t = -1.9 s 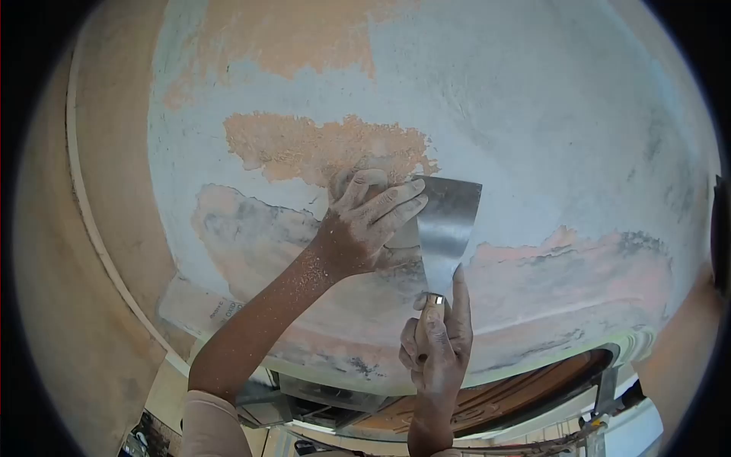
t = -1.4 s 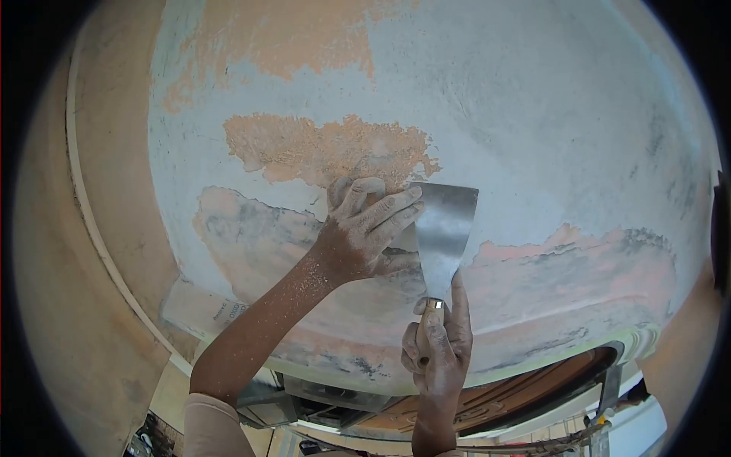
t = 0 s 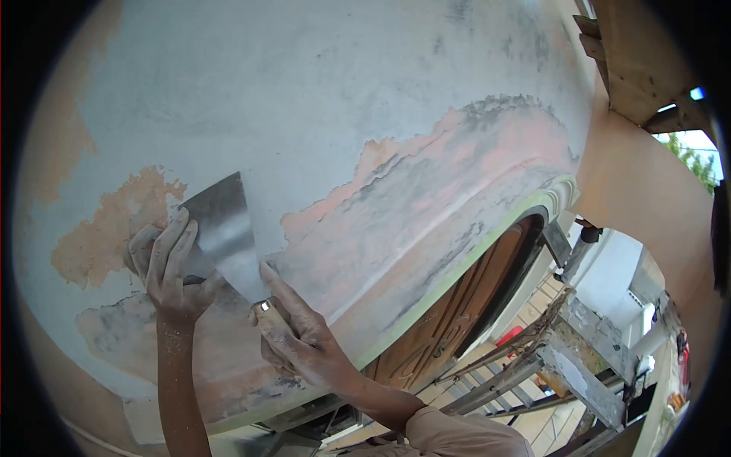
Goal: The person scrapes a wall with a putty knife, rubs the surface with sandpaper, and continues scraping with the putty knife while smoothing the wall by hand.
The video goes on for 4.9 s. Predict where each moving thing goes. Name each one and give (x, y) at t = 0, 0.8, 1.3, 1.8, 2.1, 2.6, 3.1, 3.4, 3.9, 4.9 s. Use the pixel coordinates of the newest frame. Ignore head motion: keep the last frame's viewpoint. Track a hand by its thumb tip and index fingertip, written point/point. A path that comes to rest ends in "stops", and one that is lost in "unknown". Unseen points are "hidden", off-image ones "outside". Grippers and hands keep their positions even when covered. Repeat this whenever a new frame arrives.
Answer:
putty knife with wooden handle: (240, 265) (236, 264) (231, 262) (231, 257) (225, 260) (228, 256) (227, 258) (239, 260) (242, 259) (242, 254)
left hand: (226, 264)/(188, 225) (208, 250)/(184, 218) (216, 259)/(181, 221) (205, 247)/(177, 218) (200, 246)/(173, 218) (201, 241)/(183, 219) (201, 248)/(174, 218) (225, 256)/(187, 219) (228, 265)/(197, 229) (229, 264)/(198, 223)

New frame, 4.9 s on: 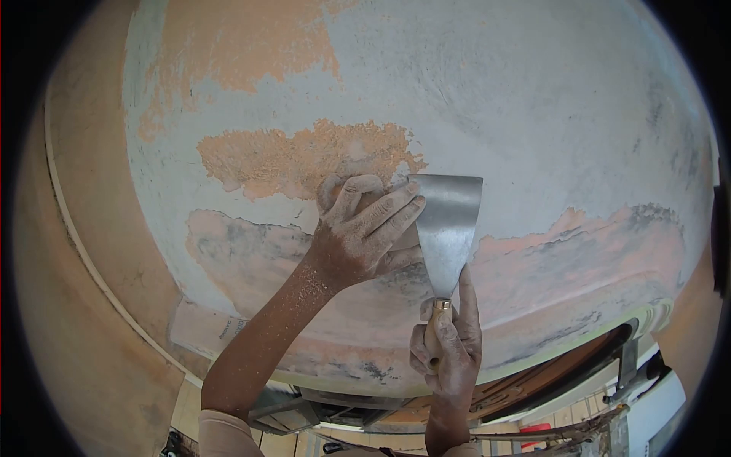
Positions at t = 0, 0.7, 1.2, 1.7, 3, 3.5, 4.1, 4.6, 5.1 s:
putty knife with wooden handle: (445, 255) (454, 247) (449, 256) (447, 249) (457, 255) (461, 254) (461, 249) (459, 242) (460, 237)
left hand: (423, 256)/(417, 205) (431, 249)/(423, 196) (427, 258)/(422, 200) (429, 253)/(418, 193) (434, 255)/(429, 195) (438, 254)/(430, 193) (439, 251)/(433, 193) (437, 245)/(430, 186) (437, 240)/(427, 179)
right hand: (444, 315)/(458, 267) (458, 311)/(468, 261) (456, 320)/(463, 270) (451, 317)/(462, 265) (458, 318)/(470, 266) (462, 315)/(473, 265) (461, 314)/(472, 264) (459, 309)/(472, 261) (467, 306)/(475, 253)

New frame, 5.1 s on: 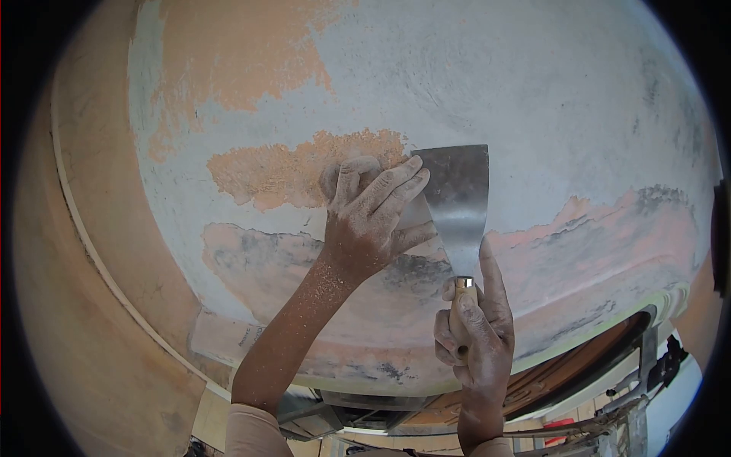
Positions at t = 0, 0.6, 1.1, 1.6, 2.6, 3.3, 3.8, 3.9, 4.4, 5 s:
putty knife with wooden handle: (460, 233) (466, 238) (466, 232) (459, 231) (454, 225) (449, 252) (438, 248) (435, 263) (430, 260) (439, 261)
left hand: (439, 238)/(424, 179) (443, 238)/(428, 180) (443, 229)/(424, 170) (435, 227)/(419, 173) (433, 221)/(415, 161) (426, 254)/(415, 201) (416, 251)/(405, 196) (412, 259)/(405, 209) (411, 259)/(404, 208) (416, 253)/(407, 201)
right hand: (469, 300)/(478, 248) (473, 298)/(484, 249) (470, 291)/(481, 242) (465, 290)/(478, 239) (460, 290)/(473, 237) (451, 311)/(467, 262) (440, 311)/(457, 261) (435, 320)/(453, 272) (427, 318)/(448, 271) (439, 319)/(454, 270)

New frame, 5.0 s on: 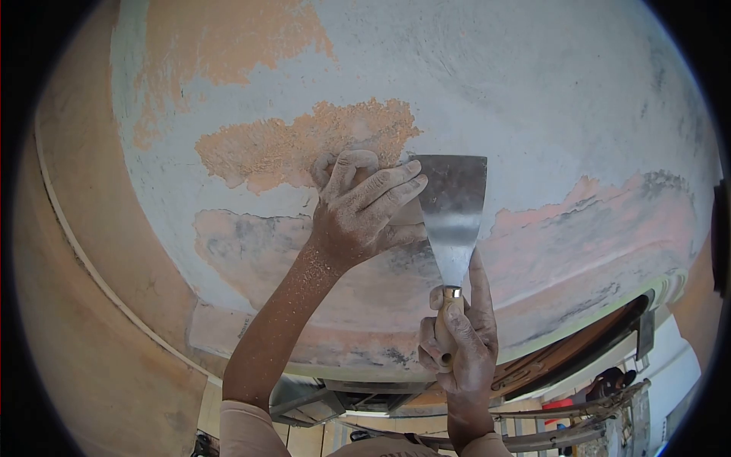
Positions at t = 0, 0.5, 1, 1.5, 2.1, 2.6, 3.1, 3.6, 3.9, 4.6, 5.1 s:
putty knife with wooden handle: (452, 242) (450, 245) (452, 241) (446, 236) (449, 227) (455, 228) (457, 231) (460, 232) (457, 219) (466, 223) (466, 218)
left hand: (427, 234)/(417, 178) (426, 234)/(418, 178) (427, 232)/(422, 179) (427, 232)/(416, 179) (431, 224)/(417, 166) (432, 224)/(418, 162) (431, 222)/(418, 162) (434, 223)/(420, 161) (433, 215)/(422, 155) (441, 214)/(427, 156) (442, 211)/(430, 154)
right hand: (455, 305)/(467, 251) (452, 307)/(465, 255) (452, 308)/(467, 254) (447, 306)/(462, 252) (448, 293)/(463, 239) (456, 296)/(467, 238) (462, 297)/(473, 240) (464, 298)/(477, 240) (462, 291)/(473, 234) (467, 294)/(480, 237) (469, 287)/(480, 234)

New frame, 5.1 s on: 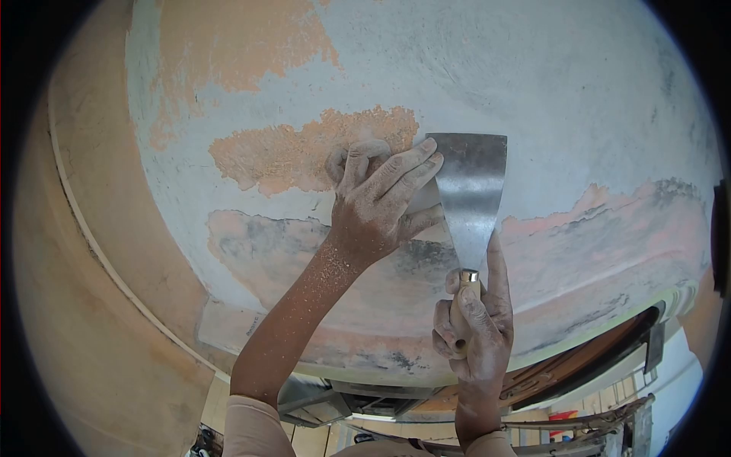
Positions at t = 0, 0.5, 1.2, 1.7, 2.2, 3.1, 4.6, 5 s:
putty knife with wooden handle: (469, 225) (464, 220) (467, 219) (469, 222) (472, 212) (551, 280) (522, 293) (528, 299)
left hand: (446, 217)/(435, 161) (435, 204)/(425, 151) (439, 201)/(425, 145) unknown
right hand: (469, 294)/(485, 241) (466, 293)/(481, 233) (470, 293)/(483, 233) (470, 292)/(483, 233) (472, 286)/(487, 226) (530, 326)/(558, 290) (493, 330)/(528, 305) (498, 332)/(534, 307)

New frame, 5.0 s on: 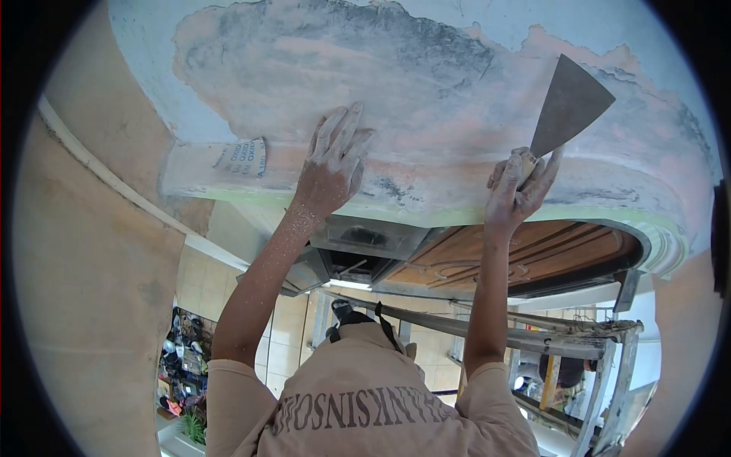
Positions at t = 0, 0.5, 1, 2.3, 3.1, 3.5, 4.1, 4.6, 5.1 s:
putty knife with wooden handle: (553, 129) (641, 164) (637, 166) (634, 191) (638, 217) (634, 218) (636, 222) (642, 215) (646, 215)
maroon sandpaper with printed back: (242, 157) (242, 157) (242, 157) (242, 157) (224, 150) (193, 144) (106, 140) (134, 93) (178, 180)
left hand: (358, 157)/(370, 132) (363, 157)/(368, 136) (362, 157)/(366, 138) (327, 214)/(315, 181) (213, 168)/(215, 152) (183, 157)/(186, 145) (105, 169)/(103, 164) (125, 117)/(119, 111) (182, 200)/(180, 197)
right hand: (515, 159)/(557, 144) (606, 177)/(640, 180) (602, 177)/(633, 179) (602, 188)/(634, 197) (602, 201)/(606, 216) (601, 203)/(623, 218) (600, 204)/(620, 216) (603, 194)/(618, 215) (602, 196)/(626, 213)

